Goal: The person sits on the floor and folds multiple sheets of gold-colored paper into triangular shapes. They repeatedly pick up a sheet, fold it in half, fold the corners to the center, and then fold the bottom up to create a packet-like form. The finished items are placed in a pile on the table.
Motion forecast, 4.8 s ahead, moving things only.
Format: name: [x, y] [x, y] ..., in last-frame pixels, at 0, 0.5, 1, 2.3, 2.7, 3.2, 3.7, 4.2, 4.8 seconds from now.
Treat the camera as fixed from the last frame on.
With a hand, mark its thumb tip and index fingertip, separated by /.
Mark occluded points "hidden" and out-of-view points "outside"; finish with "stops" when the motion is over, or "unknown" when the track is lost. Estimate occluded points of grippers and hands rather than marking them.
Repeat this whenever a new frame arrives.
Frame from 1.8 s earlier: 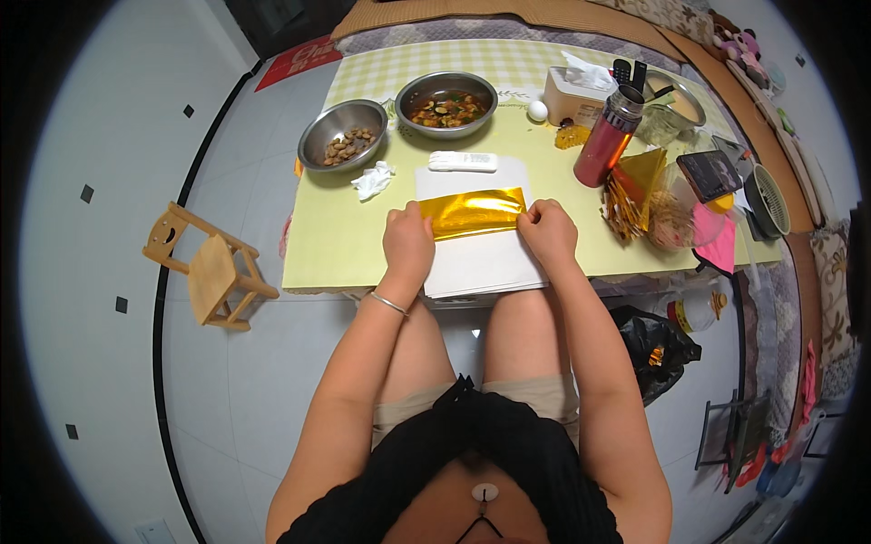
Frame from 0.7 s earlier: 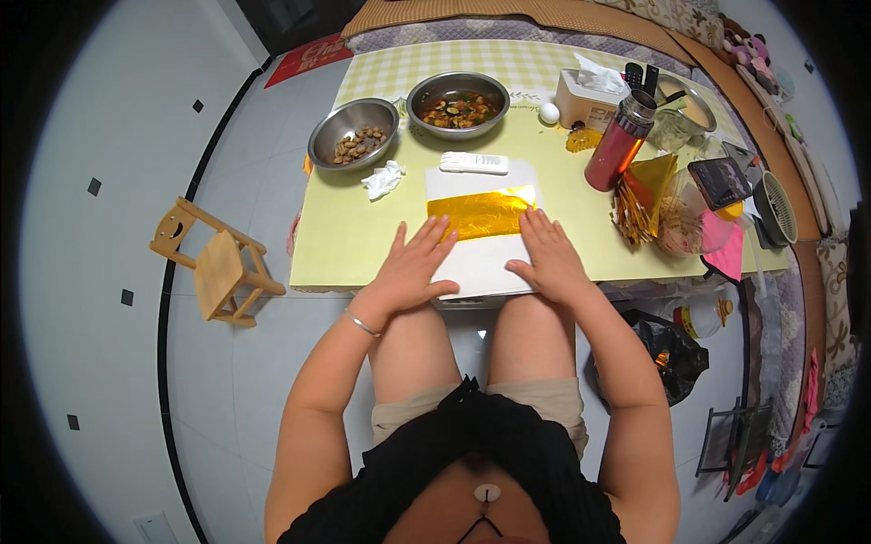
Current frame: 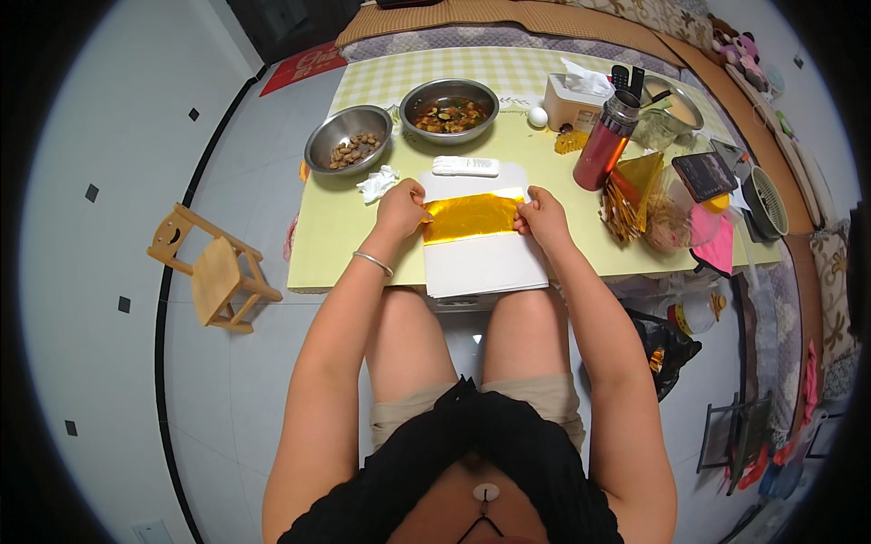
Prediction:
gold foil paper sheet: [474, 218] [471, 217] [477, 219] [485, 230] [476, 232] [481, 230] [491, 196] [482, 233] [484, 243]
left hand: [432, 216]/[421, 204] [428, 208]/[423, 201] [429, 213]/[430, 211] [460, 241]/[480, 229] [442, 277]/[435, 235] [478, 285]/[449, 233] [466, 180]/[465, 182] [443, 210]/[466, 209] [465, 290]/[467, 272]
right hand: [519, 205]/[527, 189] [519, 204]/[527, 187] [520, 196]/[518, 198] [507, 230]/[506, 208] [513, 258]/[517, 222] [519, 238]/[516, 223] [517, 190]/[526, 164] [532, 231]/[527, 201] [508, 281]/[510, 274]

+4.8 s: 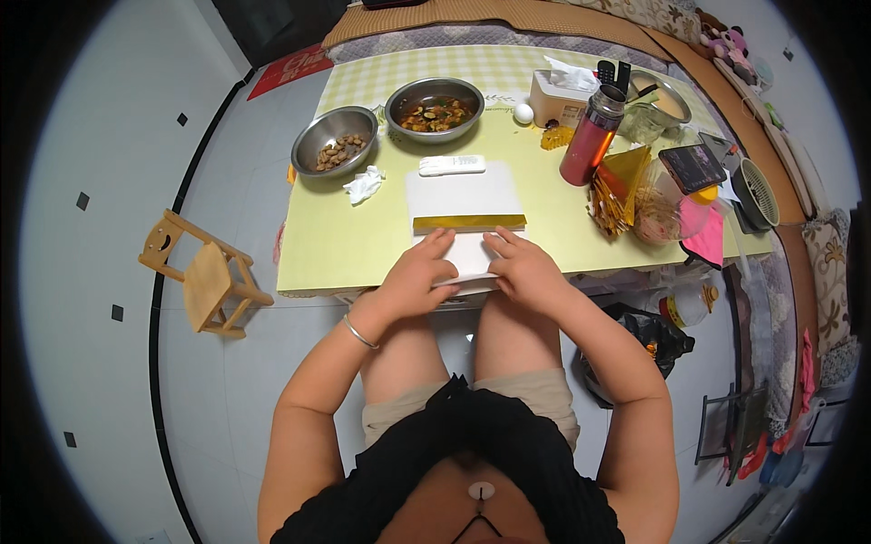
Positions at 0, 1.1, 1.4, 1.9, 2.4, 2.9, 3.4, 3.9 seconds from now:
gold foil paper sheet: [470, 241] [466, 237] [463, 234] [465, 236] [456, 218] [451, 215] [453, 215] [447, 223]
left hand: [452, 289]/[453, 270] [479, 282]/[459, 232] [481, 292]/[472, 239] [445, 292]/[429, 231] [478, 249]/[475, 242] [469, 237]/[459, 244] [469, 234]/[459, 242] [404, 255]/[419, 235]
right hand: [495, 278]/[496, 271] [485, 221]/[498, 223] [492, 220]/[494, 194] [501, 267]/[501, 231] [500, 255]/[505, 235] [487, 218]/[496, 215] [472, 268]/[474, 222] [474, 290]/[458, 246]

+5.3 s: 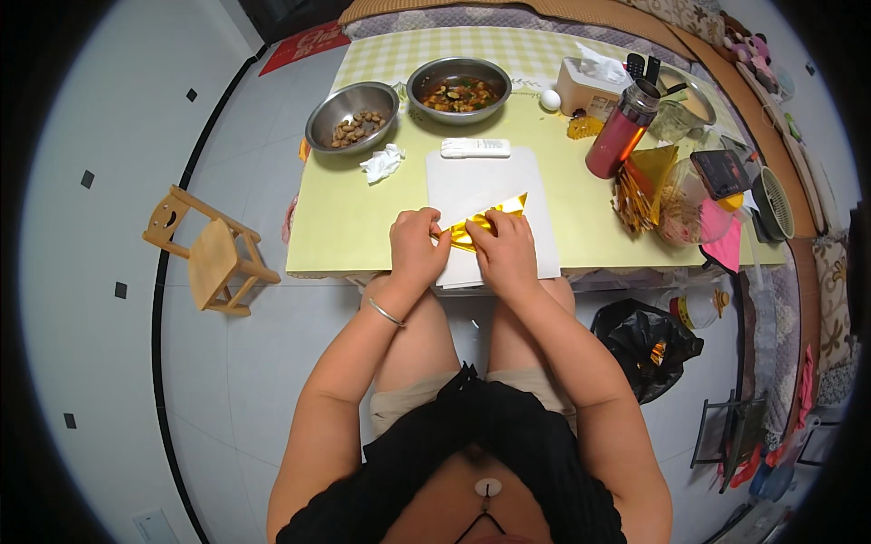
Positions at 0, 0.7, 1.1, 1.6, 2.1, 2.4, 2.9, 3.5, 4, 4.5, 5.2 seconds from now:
gold foil paper sheet: [479, 224] [480, 227] [491, 233] [483, 228] [482, 253] [470, 213] [467, 214] [473, 219] [495, 227] [603, 180] [650, 170]
left hand: [444, 234]/[439, 219] [452, 224]/[444, 196] [469, 238]/[477, 219] [492, 308]/[487, 243] [447, 262]/[453, 238] [424, 230]/[421, 229] [407, 222]/[408, 218] [414, 225]/[416, 216] [440, 235]/[439, 233] [560, 207]/[554, 205] [634, 182]/[627, 196]
right hand: [479, 241]/[475, 222] [506, 217]/[505, 186] [504, 222]/[484, 202] [500, 248]/[495, 197] [520, 261]/[511, 231] [518, 222]/[521, 221] [521, 229]/[517, 224] [527, 238]/[523, 229] [544, 240]/[540, 243] [663, 221]/[662, 202] [648, 264]/[645, 251]

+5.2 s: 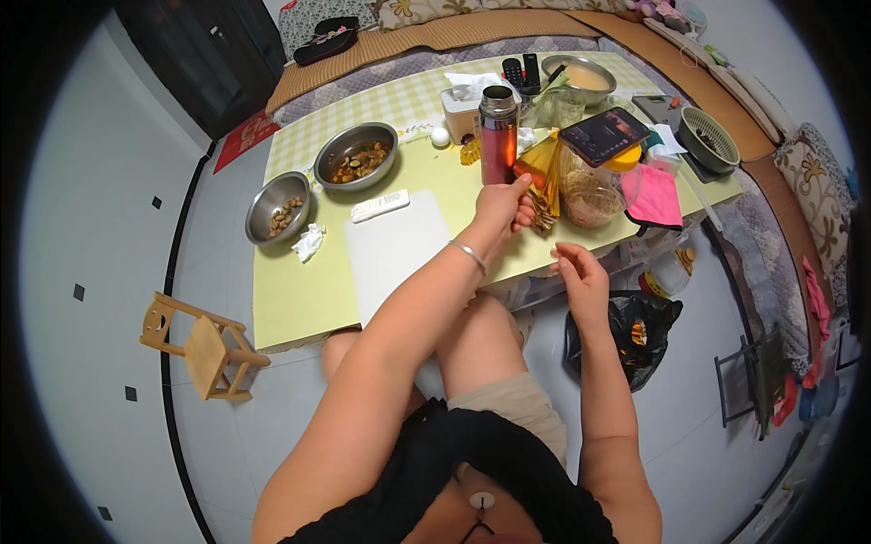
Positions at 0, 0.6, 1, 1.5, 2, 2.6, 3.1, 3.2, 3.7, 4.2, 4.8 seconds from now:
gold foil paper sheet: [395, 252] [395, 252] [390, 272] [393, 254] [390, 256] [390, 260] [398, 258] [398, 258] [397, 268] [404, 277] [405, 282]
left hand: [528, 183]/[526, 199] [395, 339]/[386, 310] [378, 304]/[381, 302] [368, 276]/[352, 264] [368, 276]/[361, 254] [396, 326]/[379, 282] [366, 266]/[358, 259] [365, 267]/[357, 264] [364, 270]/[366, 278] [375, 284]/[364, 293] [378, 294]/[367, 294]
right hand: [563, 256]/[558, 244] [456, 302]/[446, 282] [455, 281]/[446, 272] [431, 237]/[446, 241] [434, 241]/[449, 240] [440, 293]/[441, 247] [438, 239]/[443, 222] [440, 238]/[445, 222] [442, 236]/[449, 242] [453, 257]/[463, 264] [456, 266]/[472, 266]

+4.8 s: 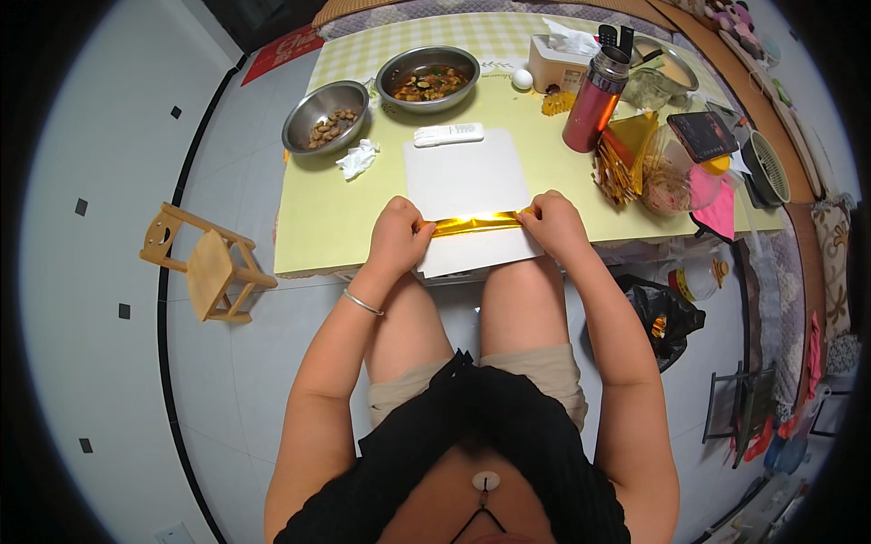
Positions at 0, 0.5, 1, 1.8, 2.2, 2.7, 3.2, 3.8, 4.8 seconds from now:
gold foil paper sheet: [474, 222] [471, 222] [470, 221] [489, 212] [462, 228] [465, 217] [463, 208] stops
left hand: [430, 228]/[418, 227] [446, 244]/[468, 222] [495, 277]/[479, 212] [459, 219]/[472, 213] [463, 237]/[472, 214] [446, 238]/[444, 234] [468, 239]/[451, 190] [485, 267]/[460, 209] [449, 232]/[449, 206]
right hand: [520, 216]/[536, 220] [479, 255]/[480, 216] [518, 233]/[511, 209] [543, 224]/[535, 169] [519, 252]/[508, 244] [489, 226]/[494, 221] [491, 199]/[501, 197] [497, 190]/[507, 187] [501, 243]/[501, 226]

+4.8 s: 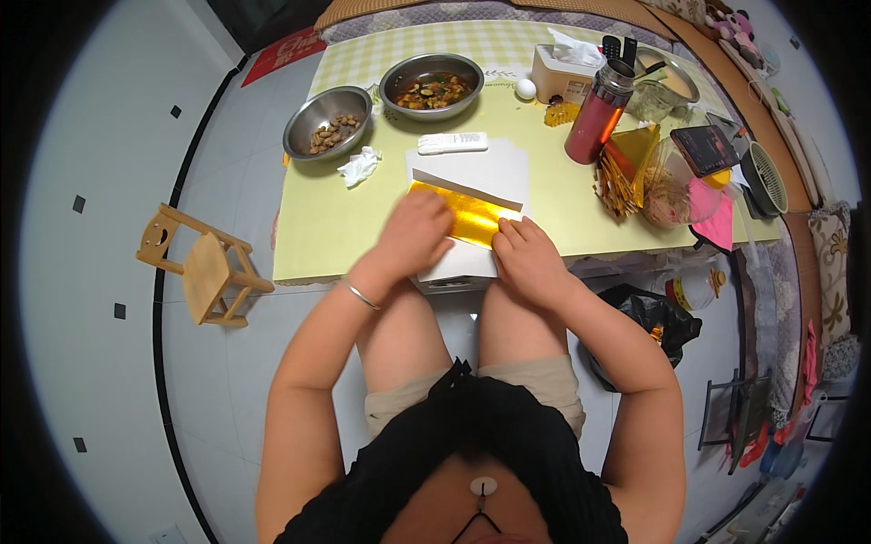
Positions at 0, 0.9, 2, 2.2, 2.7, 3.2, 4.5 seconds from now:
left hand: [450, 243]/[451, 217] [467, 221]/[456, 231] [434, 255]/[435, 246] [424, 237]/[422, 220] [424, 233]/[422, 217] [425, 233]/[425, 221] [444, 233]/[450, 214]
right hand: [502, 255]/[502, 237] [472, 261]/[473, 214] [468, 259]/[477, 246] [465, 250]/[477, 250] [469, 246]/[453, 223] [466, 248]/[451, 226] [504, 194]/[500, 190]

